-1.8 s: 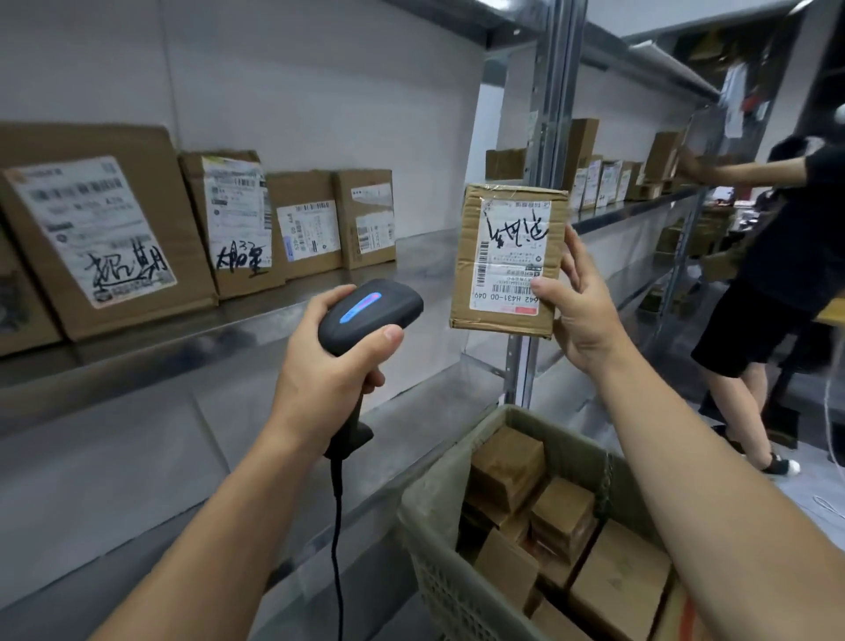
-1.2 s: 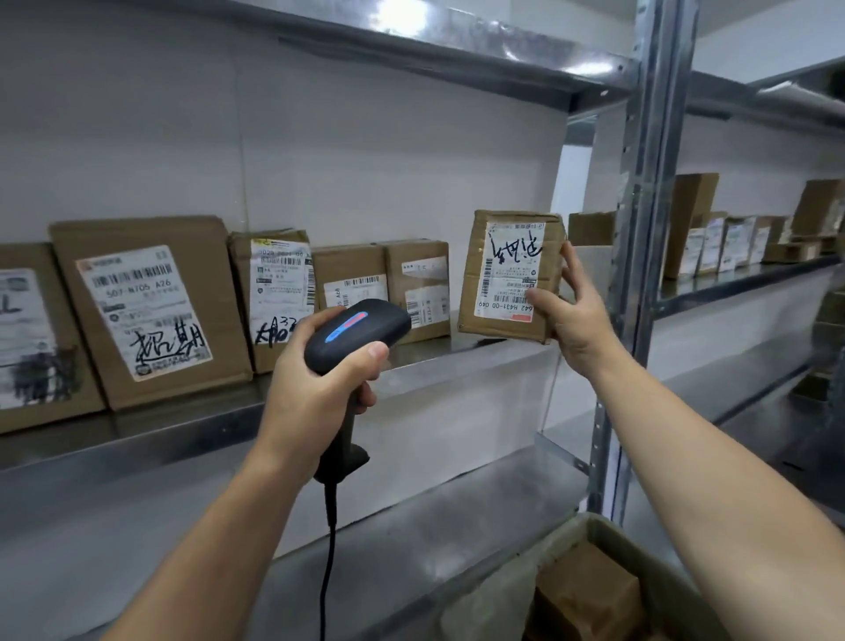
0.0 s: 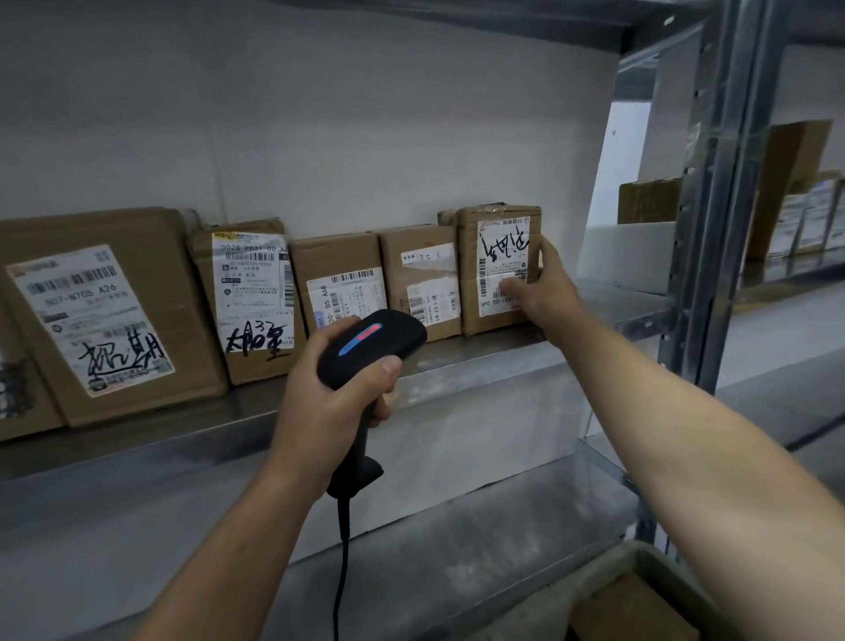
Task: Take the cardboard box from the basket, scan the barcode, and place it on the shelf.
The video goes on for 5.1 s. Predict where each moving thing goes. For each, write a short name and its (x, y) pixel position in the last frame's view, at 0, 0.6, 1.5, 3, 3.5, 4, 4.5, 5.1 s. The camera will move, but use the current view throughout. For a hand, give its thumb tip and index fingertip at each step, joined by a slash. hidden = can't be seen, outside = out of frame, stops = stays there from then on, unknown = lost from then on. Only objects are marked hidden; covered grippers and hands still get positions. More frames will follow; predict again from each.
black barcode scanner: (368, 353) (433, 429) outside outside outside outside outside outside
cardboard box with red-cornered label: (499, 268) (489, 287) stops
left hand: (391, 366)/(367, 321) (456, 452)/(444, 393) outside/(547, 616) outside outside outside outside outside
right hand: (502, 287)/(524, 242) (607, 380)/(662, 344) outside outside outside outside outside outside

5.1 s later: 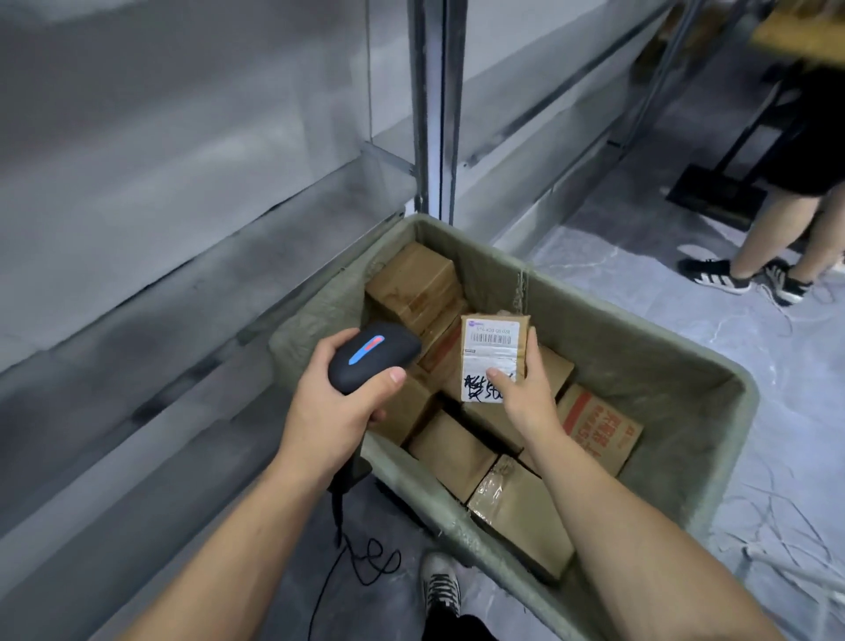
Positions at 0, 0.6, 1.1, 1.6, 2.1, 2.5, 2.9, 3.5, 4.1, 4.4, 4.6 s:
black barcode scanner: (372, 361) (104, 612) outside hidden hidden hidden hidden hidden hidden hidden hidden
small taped cardboard box with black handwriting: (494, 357) (376, 365) (152, 460) outside outside outside hidden hidden hidden hidden hidden
left hand: (404, 377)/(370, 334) outside/(143, 517) outside unknown
right hand: (490, 374)/(528, 328) (383, 383)/(433, 303) (182, 474)/(214, 367) outside outside outside unknown

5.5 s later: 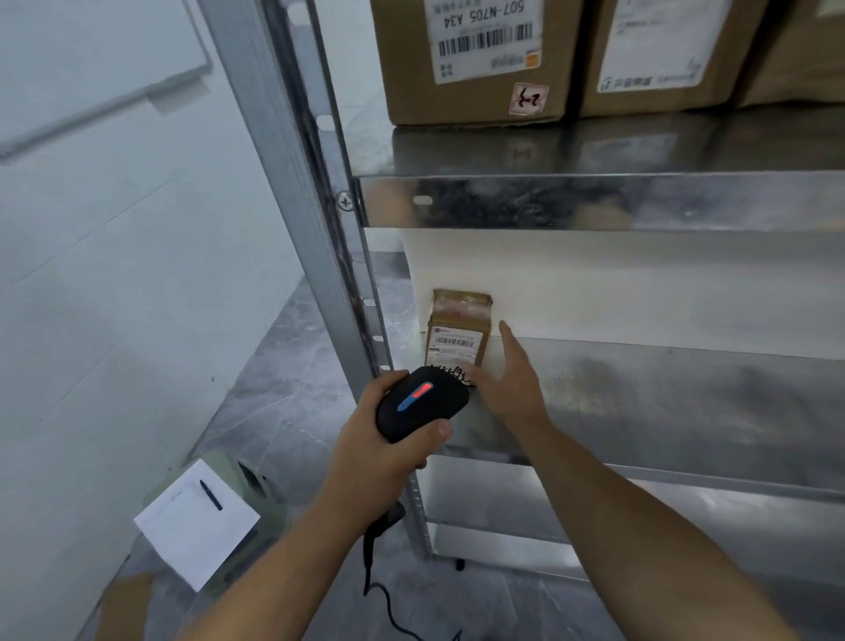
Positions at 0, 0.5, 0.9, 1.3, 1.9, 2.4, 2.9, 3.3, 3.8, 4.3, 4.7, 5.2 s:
black barcode scanner: (420, 407) (463, 417) (720, 483) outside outside outside outside outside outside outside outside hidden
left hand: (444, 430)/(419, 381) (490, 436)/(470, 388) (775, 540)/(717, 439) outside unknown
right hand: (467, 363)/(504, 321) (565, 428)/(585, 393) (833, 547)/outside outside unknown

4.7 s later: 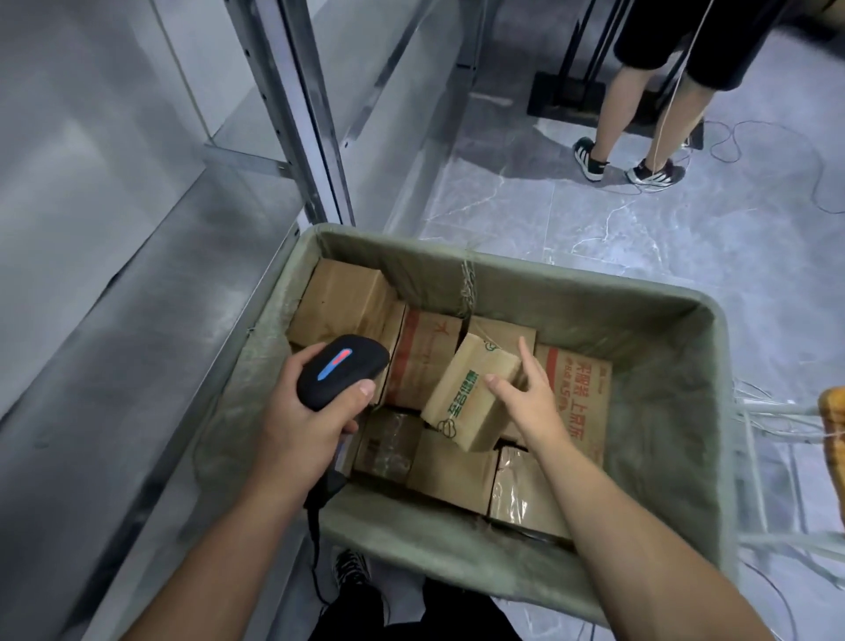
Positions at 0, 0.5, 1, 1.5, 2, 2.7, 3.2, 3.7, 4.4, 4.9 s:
black barcode scanner: (341, 374) (375, 374) (350, 392) (371, 399) (329, 446) outside outside outside hidden hidden
cardboard box marked 1512: (473, 393) (493, 381) (479, 389) (497, 394) (463, 360) (416, 488) (301, 590) outside hidden hidden
left hand: (369, 387)/(340, 348) (409, 387)/(371, 347) (384, 402)/(344, 362) (401, 410)/(363, 371) (369, 459)/(322, 410) outside outside outside unknown
right hand: (484, 375)/(518, 336) (462, 393)/(501, 348) (480, 406)/(514, 358) (500, 402)/(510, 373) (469, 369)/(500, 319) (425, 478)/(480, 411) (329, 536)/(371, 446) outside/(237, 582) outside unknown

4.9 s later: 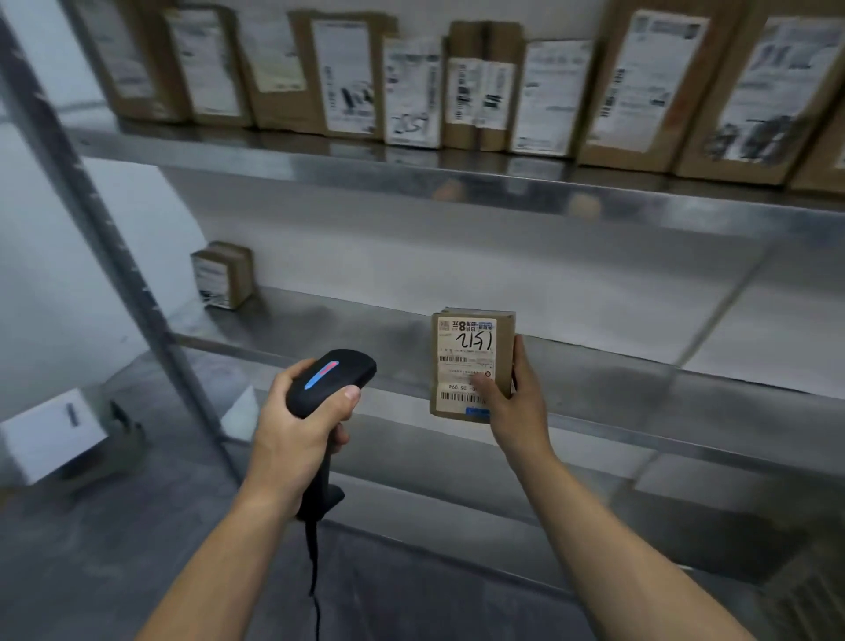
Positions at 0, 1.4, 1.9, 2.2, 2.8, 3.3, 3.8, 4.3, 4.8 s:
black barcode scanner: (329, 389) (161, 276) (158, 256) (153, 255) (151, 254) (151, 256) (208, 269) (351, 304) (519, 389)
cardboard box marked 1512: (473, 365) (276, 290) (267, 286) (264, 283) (264, 281) (262, 278) (260, 273) (260, 273) hidden
left hand: (358, 392)/(331, 364) (182, 271)/(161, 269) (175, 257)/(161, 248) (164, 258)/(160, 249) (158, 257)/(161, 246) (158, 258)/(164, 250) (219, 273)/(215, 258) (359, 318)/(358, 291) (529, 413)/(534, 376)
right hand: (477, 373)/(496, 333) (276, 293)/(294, 268) (260, 296)/(293, 263) (255, 297)/(292, 263) (256, 295)/(290, 269) (251, 289)/(289, 264) (292, 301)/(318, 289) (410, 360)/(447, 357) (597, 534)/(655, 540)

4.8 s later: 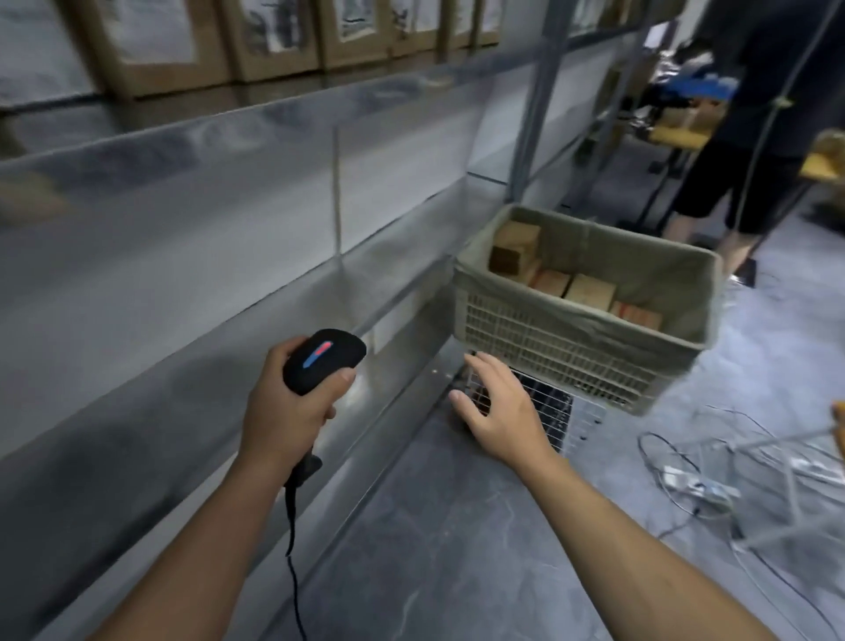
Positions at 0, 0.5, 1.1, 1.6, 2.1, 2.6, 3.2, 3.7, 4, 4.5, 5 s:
black barcode scanner: (322, 363) (435, 287) (482, 225) (553, 212) (527, 200) (497, 188) (504, 189) (515, 197) (516, 200) (522, 196) (549, 191)
brown cardboard box with printed label: (515, 247) (515, 247) (515, 247) (515, 247) (515, 247) (515, 247) (539, 252) (556, 262) (558, 267) (555, 264) (565, 256)
left hand: (351, 372)/(320, 342) (454, 295)/(435, 273) (498, 231)/(482, 216) (569, 217)/(553, 203) (542, 203)/(523, 194) (509, 190)/(495, 185) (514, 192)/(503, 185) (525, 198)/(514, 194) (526, 201)/(515, 197) (535, 195)/(519, 195) (562, 195)/(546, 184)
right hand: (453, 390)/(464, 358) (520, 345)/(537, 323) (540, 270)/(558, 259) (592, 259)/(604, 254) (553, 234)/(560, 230) (507, 230)/(516, 223) (526, 239)/(552, 228) (550, 250)/(565, 249) (544, 250)/(572, 254) (553, 255)/(574, 242) (581, 250)/(594, 235)

